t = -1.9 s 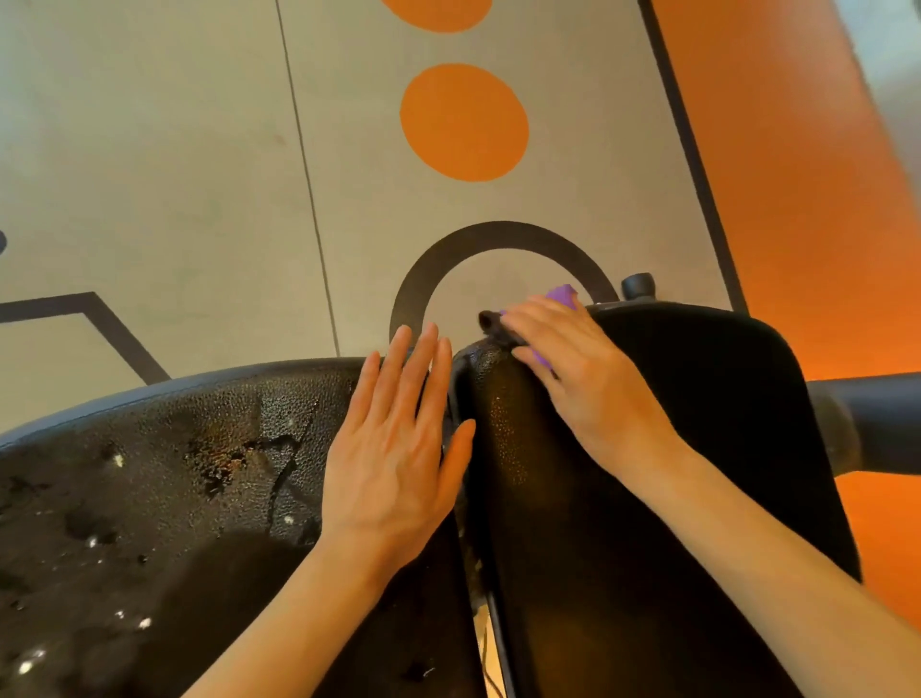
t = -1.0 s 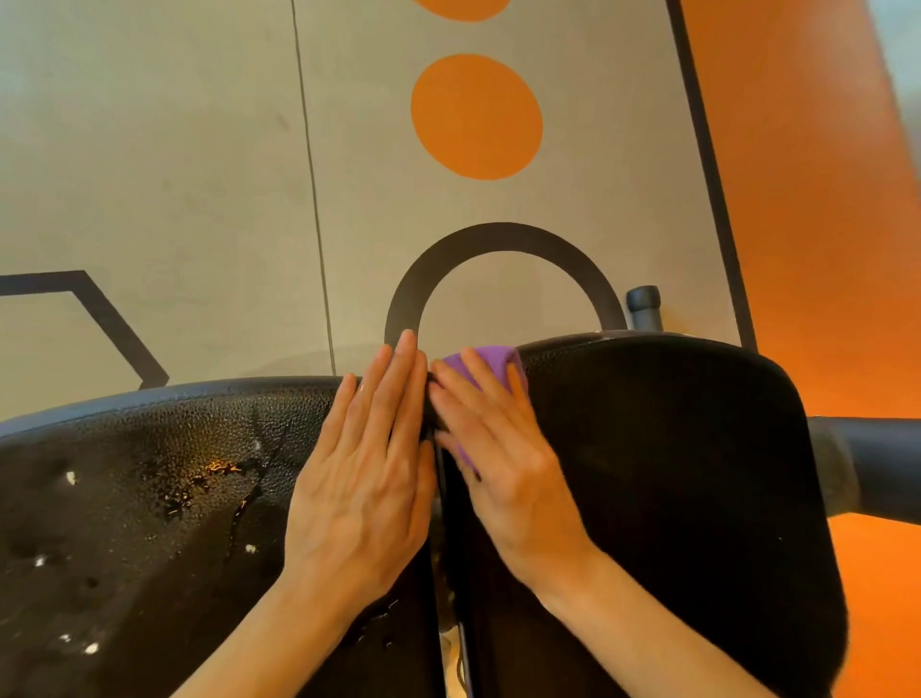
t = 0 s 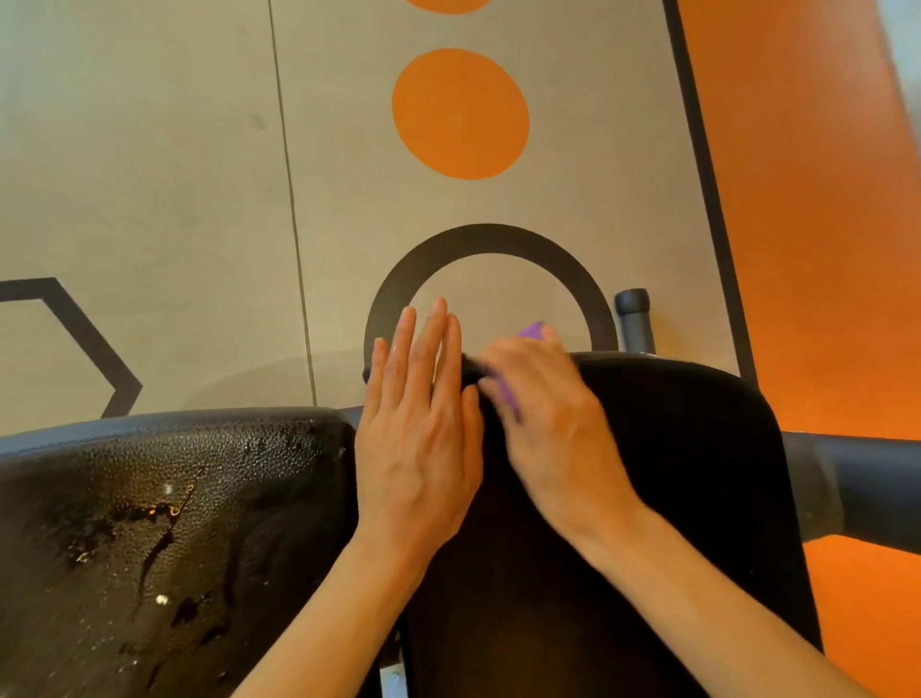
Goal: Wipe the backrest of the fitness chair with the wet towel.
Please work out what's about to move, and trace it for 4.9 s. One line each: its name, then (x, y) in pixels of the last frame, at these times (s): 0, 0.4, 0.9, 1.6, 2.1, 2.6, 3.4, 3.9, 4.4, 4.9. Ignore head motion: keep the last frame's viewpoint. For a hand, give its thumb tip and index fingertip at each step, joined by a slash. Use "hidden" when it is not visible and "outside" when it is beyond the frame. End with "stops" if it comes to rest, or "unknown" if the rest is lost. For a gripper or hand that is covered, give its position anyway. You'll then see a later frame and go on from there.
purple towel with black trim: (511, 367) (525, 357) (595, 368) (593, 359) (618, 343) (574, 343) (723, 357) (702, 353) (664, 343) (782, 395)
left hand: (461, 379)/(441, 315) (461, 383)/(463, 340) (462, 380)/(461, 338) (488, 379)/(478, 328) (527, 362)/(516, 329) (523, 366)/(518, 336) (531, 364)/(523, 334) (534, 360)/(521, 332) (540, 364)/(523, 337) (545, 364)/(530, 317)
right hand: (490, 378)/(482, 353) (511, 385)/(495, 351) (578, 393)/(573, 343) (576, 377)/(581, 334) (617, 353)/(611, 333) (588, 351)/(579, 337) (719, 350)/(705, 343) (696, 341)/(681, 338) (674, 346)/(655, 343) (789, 398)/(782, 372)

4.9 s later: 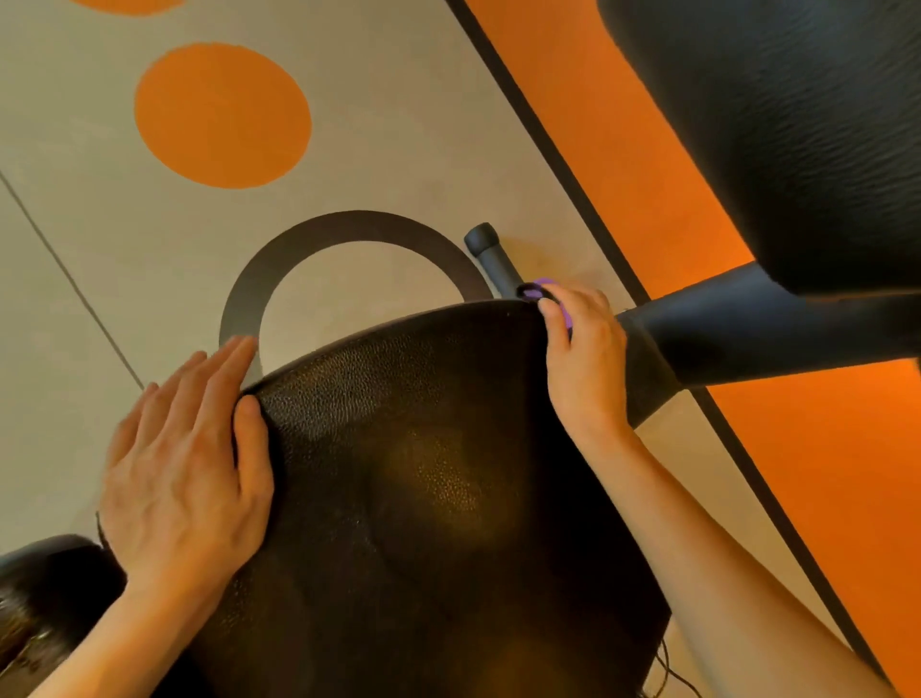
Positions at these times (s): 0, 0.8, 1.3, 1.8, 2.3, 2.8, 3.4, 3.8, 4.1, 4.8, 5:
purple towel with black trim: (547, 299) (560, 319) (614, 403) (590, 374) (597, 382) (683, 504) (655, 461) (699, 531) (707, 617) (679, 622) (676, 603)
left hand: (245, 392)/(240, 340) (529, 440)/(506, 357) (530, 440)/(508, 356) (531, 440)/(508, 354) (533, 439)/(510, 353) (533, 441)/(508, 354) (600, 594)/(602, 505) (616, 640)/(611, 547) (616, 643)/(619, 549) (628, 657)/(658, 595) (625, 661)/(659, 613)
right hand: (548, 301)/(542, 277) (563, 325)/(547, 314) (615, 414)/(609, 379) (587, 396)/(597, 362) (603, 401)/(591, 385) (678, 517)/(665, 495) (653, 457)/(636, 470) (694, 520)/(681, 554) (742, 602)/(710, 591) (679, 627)/(704, 600) (674, 613)/(689, 579)

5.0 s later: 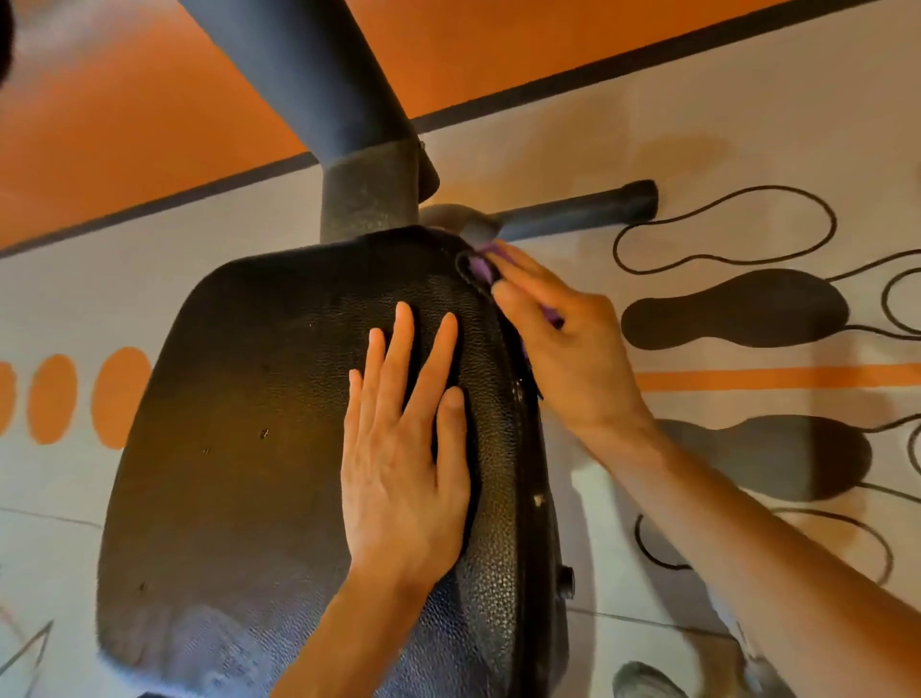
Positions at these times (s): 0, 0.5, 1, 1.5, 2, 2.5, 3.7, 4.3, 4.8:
purple towel with black trim: (497, 279) (496, 268) (549, 413) (514, 354) (523, 439) (542, 503) (510, 461) outside (559, 531)
left hand: (450, 388)/(448, 314) (452, 388)/(449, 314) (449, 387)/(441, 316) (449, 388)/(441, 314) (444, 386)/(439, 314) (442, 569)/(442, 475) (436, 573)/(431, 482) (443, 691)/(435, 587) (441, 692)/(428, 590)
right hand: (498, 289)/(481, 249) (483, 242)/(457, 223) (541, 411)/(524, 356) (493, 369)/(492, 323) (510, 468)/(506, 409) (535, 517)/(527, 447) (509, 470)/(520, 403) outside/(553, 624) (567, 547)/(570, 489)

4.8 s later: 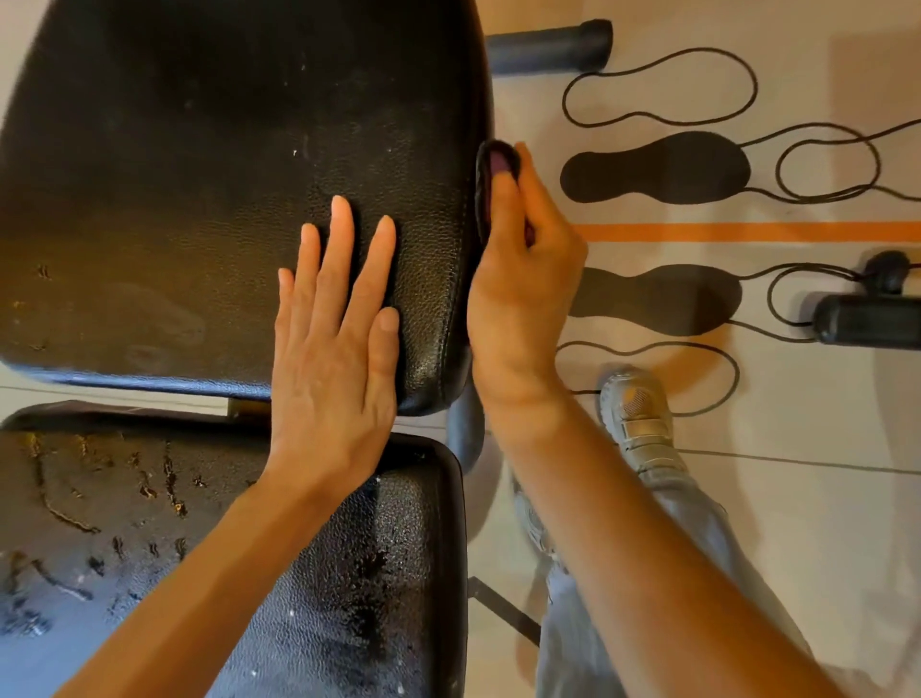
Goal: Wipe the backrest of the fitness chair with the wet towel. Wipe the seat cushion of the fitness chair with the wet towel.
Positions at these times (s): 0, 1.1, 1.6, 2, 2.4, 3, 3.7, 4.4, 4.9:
purple towel with black trim: (501, 184) (502, 231) (513, 466) (425, 498) (372, 500) (272, 451) (264, 493) (294, 522) (217, 506)
left hand: (384, 300)/(376, 215) (381, 303)/(372, 219) (333, 374)/(294, 293) (267, 505)/(202, 449) (241, 579)/(170, 539) (243, 576)/(168, 538) (242, 579)/(169, 540) (151, 636)/(62, 613) (121, 652)/(44, 635)
right hand: (509, 180)/(514, 153) (502, 232)/(496, 203) (508, 433)/(517, 359) (414, 497)/(395, 435) (395, 541)/(368, 470) (286, 472)/(271, 419) (289, 518)/(254, 472) (301, 570)/(285, 492) (255, 528)/(212, 493)

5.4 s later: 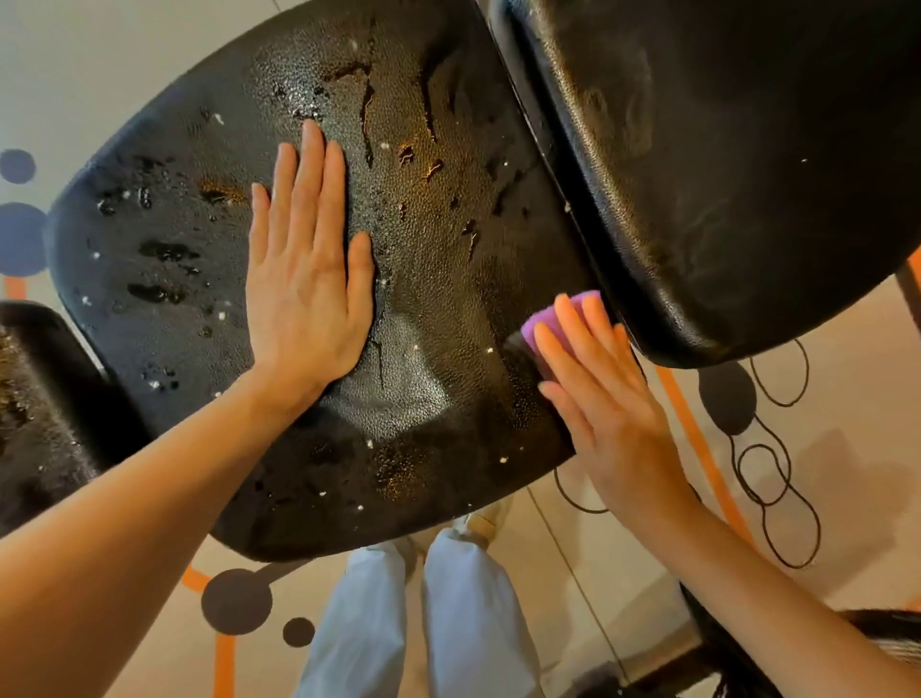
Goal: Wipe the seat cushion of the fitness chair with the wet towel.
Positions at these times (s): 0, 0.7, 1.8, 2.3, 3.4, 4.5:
purple towel with black trim: (558, 325) (500, 80) (461, 145) (430, 32) outside outside
left hand: (356, 223)/(321, 140) (356, 230)/(320, 143) (360, 233)/(325, 147) (360, 233)/(323, 145) (253, 194)/(196, 116) (248, 195)/(188, 114)
right hand: (552, 376)/(550, 320) (509, 99)/(516, 63) (453, 192)/(444, 132) (429, 85)/(426, 16) (443, 12)/outside (433, 30)/outside

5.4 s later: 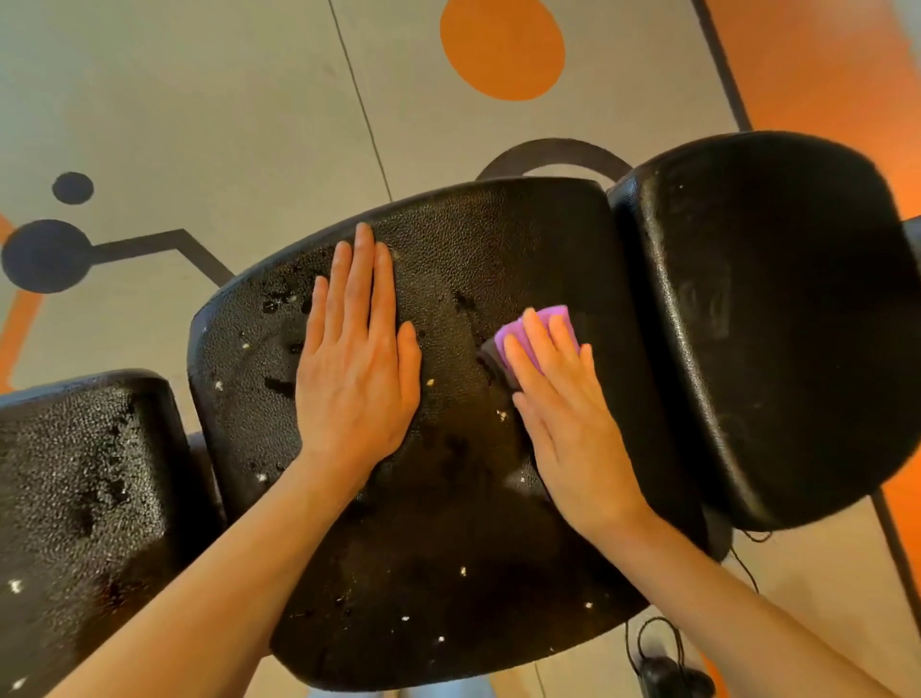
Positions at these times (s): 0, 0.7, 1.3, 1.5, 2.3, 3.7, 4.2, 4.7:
purple towel with black trim: (530, 340) (484, 262) (522, 460) (555, 287) (574, 311) (496, 532) (573, 539) (680, 540)
left hand: (403, 320)/(371, 244) (393, 340)/(363, 263) (366, 415)/(336, 342) (368, 415)/(338, 342) (368, 417)/(338, 343) (365, 413)/(338, 339) (368, 483)/(351, 399) (368, 481)/(352, 401)
right hand: (519, 390)/(513, 325) (456, 313)/(470, 249) (482, 519)/(493, 440) (520, 320)/(542, 262) (561, 333)/(583, 286) (450, 555)/(491, 501) (537, 556)/(567, 509) (651, 552)/(696, 531)

